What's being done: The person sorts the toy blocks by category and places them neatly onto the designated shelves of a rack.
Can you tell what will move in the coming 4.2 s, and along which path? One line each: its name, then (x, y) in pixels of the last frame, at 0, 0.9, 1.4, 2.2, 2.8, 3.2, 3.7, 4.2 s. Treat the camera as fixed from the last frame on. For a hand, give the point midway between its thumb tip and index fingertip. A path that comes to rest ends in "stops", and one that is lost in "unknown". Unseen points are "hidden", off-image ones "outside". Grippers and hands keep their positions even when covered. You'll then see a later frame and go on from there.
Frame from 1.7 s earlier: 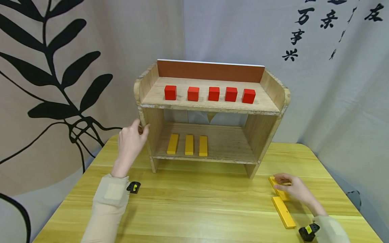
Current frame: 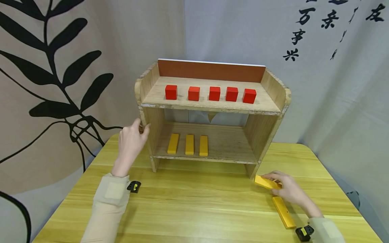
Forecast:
long yellow block: (267, 183) (248, 174) (235, 162) (223, 155) (221, 153) (221, 153) (221, 150) (219, 146)
right hand: (262, 183) (243, 174) (231, 163) (219, 155) (218, 159) (219, 164) (217, 164) (214, 162)

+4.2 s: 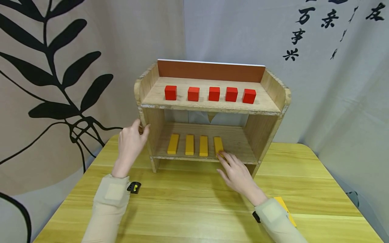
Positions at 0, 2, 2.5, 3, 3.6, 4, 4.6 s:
long yellow block: (286, 210) (283, 215) (271, 198) (260, 187) (253, 171) (248, 164) (239, 156)
right hand: (214, 162) (267, 200) (261, 192) (253, 184) (248, 172) (243, 165) (237, 161)

